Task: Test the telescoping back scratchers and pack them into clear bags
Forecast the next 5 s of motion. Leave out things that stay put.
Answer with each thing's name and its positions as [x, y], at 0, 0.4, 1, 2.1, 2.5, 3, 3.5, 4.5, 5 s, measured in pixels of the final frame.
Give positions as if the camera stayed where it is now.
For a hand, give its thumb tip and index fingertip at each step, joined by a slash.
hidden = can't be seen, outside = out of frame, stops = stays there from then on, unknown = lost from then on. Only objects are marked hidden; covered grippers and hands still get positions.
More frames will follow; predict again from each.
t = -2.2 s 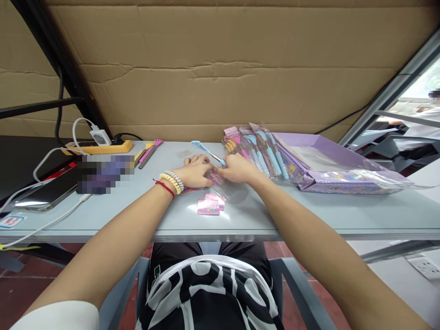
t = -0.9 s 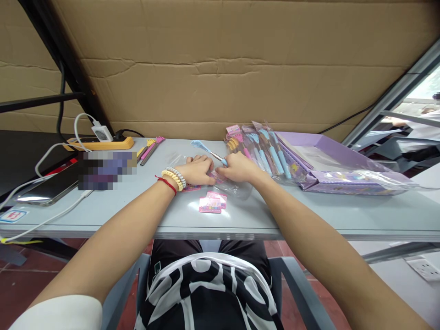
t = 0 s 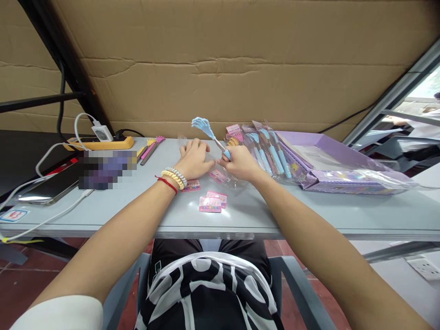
blue hand-shaped telescoping back scratcher: [223, 148] [230, 138] [238, 136] [228, 141] [225, 142] [216, 145] [230, 127] [218, 130] [221, 135]
long clear plastic bag: [212, 165] [210, 139] [214, 138] [197, 161] [196, 160] [195, 158] stops
left hand: [214, 161]/[209, 153] [214, 147]/[204, 156] [218, 151]/[213, 154] [221, 145]/[221, 154] [221, 149]/[219, 145] [216, 147]/[215, 150] [167, 130]/[170, 133] [144, 131]/[144, 132] [149, 135]/[149, 135]
right hand: [221, 162]/[229, 163] [223, 151]/[235, 155] [225, 141]/[239, 151] unknown

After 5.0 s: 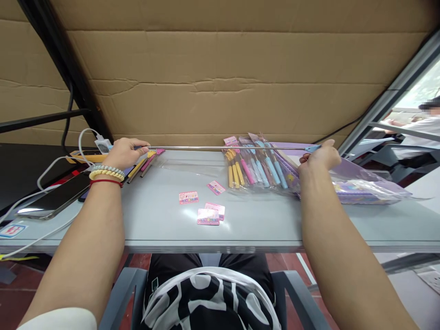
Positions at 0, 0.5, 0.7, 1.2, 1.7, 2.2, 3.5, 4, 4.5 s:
blue hand-shaped telescoping back scratcher: [219, 148] [209, 147] [203, 151] [196, 161] [203, 161] [208, 151] [222, 145] [223, 147] [207, 144]
left hand: [150, 148]/[150, 148] [172, 151]/[174, 152] [186, 152]/[187, 155] [203, 160]/[201, 165] [209, 161]/[206, 167] [196, 155]/[194, 158] [150, 146]/[153, 144] [149, 147]/[151, 145] [168, 135]/[160, 148]
right hand: [331, 143]/[325, 147] [280, 129]/[270, 143] [251, 137]/[247, 154] [221, 150]/[225, 165] [228, 148]/[231, 160] [252, 134]/[250, 148] [337, 136]/[321, 140] [336, 146]/[325, 144] unknown

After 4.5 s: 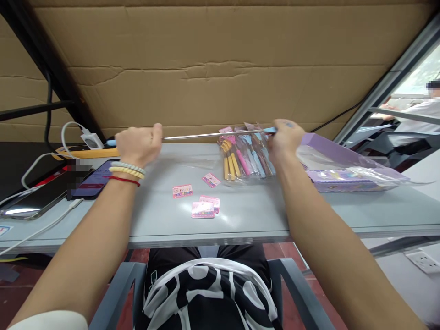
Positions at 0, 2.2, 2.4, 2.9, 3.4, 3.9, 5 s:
blue hand-shaped telescoping back scratcher: [200, 136] [225, 132] [223, 132] [223, 136] [219, 139] [188, 144] [191, 156]
left hand: [157, 126]/[151, 141] [139, 135]/[144, 134] [136, 136]/[139, 135] [140, 139]/[145, 135] [144, 145]/[146, 143] [174, 147]/[174, 152] [198, 155]/[194, 164]

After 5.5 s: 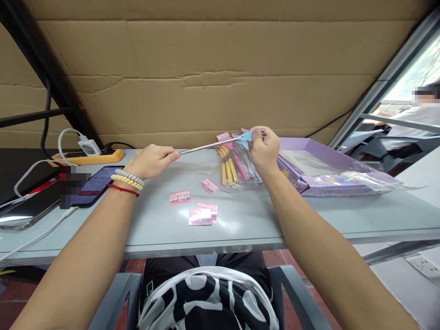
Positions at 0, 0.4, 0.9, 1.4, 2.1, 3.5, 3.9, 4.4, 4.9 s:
blue hand-shaped telescoping back scratcher: [199, 148] [202, 141] [211, 139] [200, 143] [193, 159] [222, 152] [218, 158] [215, 163] [218, 166]
left hand: [178, 154]/[171, 164] [152, 144]/[152, 153] [133, 140]/[134, 144] [150, 139]/[142, 154] [196, 152]/[192, 154] [208, 179]/[202, 168] [211, 180]/[203, 169] [211, 182]/[204, 168] [207, 179]/[203, 170]
right hand: [257, 124]/[249, 133] [289, 123]/[279, 137] [336, 128]/[326, 136] [282, 120]/[270, 137] [202, 153]/[207, 171] [218, 143]/[222, 157] [208, 154]/[216, 166] [208, 162]/[213, 168] [207, 173]/[218, 177]

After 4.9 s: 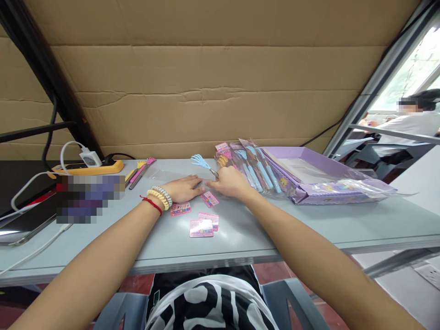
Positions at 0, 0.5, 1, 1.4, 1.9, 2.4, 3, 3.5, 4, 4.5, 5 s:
blue hand-shaped telescoping back scratcher: [217, 175] [217, 175] [215, 178] [216, 173] [217, 171] [214, 176] [213, 176] [220, 162] [212, 177] [220, 170] [220, 168]
long clear plastic bag: [179, 179] [179, 179] [179, 179] [179, 179] [179, 173] [179, 171] [176, 171] [178, 170] [179, 169] [175, 160] [175, 159]
left hand: [207, 189]/[202, 180] [207, 191]/[202, 181] [207, 191]/[201, 180] [206, 191]/[202, 181] [200, 176]/[205, 174] [199, 175]/[207, 179] [205, 177]/[206, 180] [194, 174]/[191, 165] [200, 173]/[200, 174] [191, 155]/[191, 160] [187, 148]/[192, 155]
right hand: [207, 183]/[217, 187] [217, 184]/[218, 186] [222, 188]/[220, 190] [222, 183]/[219, 186] [215, 179]/[220, 181] [213, 182]/[218, 183] [215, 182]/[218, 183] [218, 171]/[218, 173] [211, 179]/[208, 184] [212, 174]/[223, 180] [213, 168]/[222, 179]

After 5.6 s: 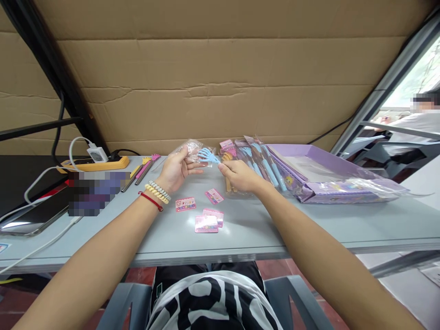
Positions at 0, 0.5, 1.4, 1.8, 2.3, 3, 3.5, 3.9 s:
blue hand-shaped telescoping back scratcher: [226, 166] [222, 168] [216, 171] [214, 168] [199, 155] [195, 156] [189, 157] [194, 152]
long clear plastic bag: [183, 154] [184, 158] [188, 159] [185, 153] [171, 152] [167, 146] [175, 150] [189, 148]
left hand: [189, 144]/[201, 151] [208, 155]/[209, 161] [223, 181]/[221, 184] [212, 160]/[209, 163] [192, 144]/[189, 149] [201, 150]/[202, 158] [197, 152]/[197, 161] [209, 161]/[207, 172]
right hand: [218, 165]/[229, 176] [217, 173]/[219, 169] [214, 185]/[209, 154] [216, 182]/[212, 153] [219, 172]/[221, 165] [219, 180]/[213, 154] [211, 184]/[212, 169] [204, 188]/[218, 173]

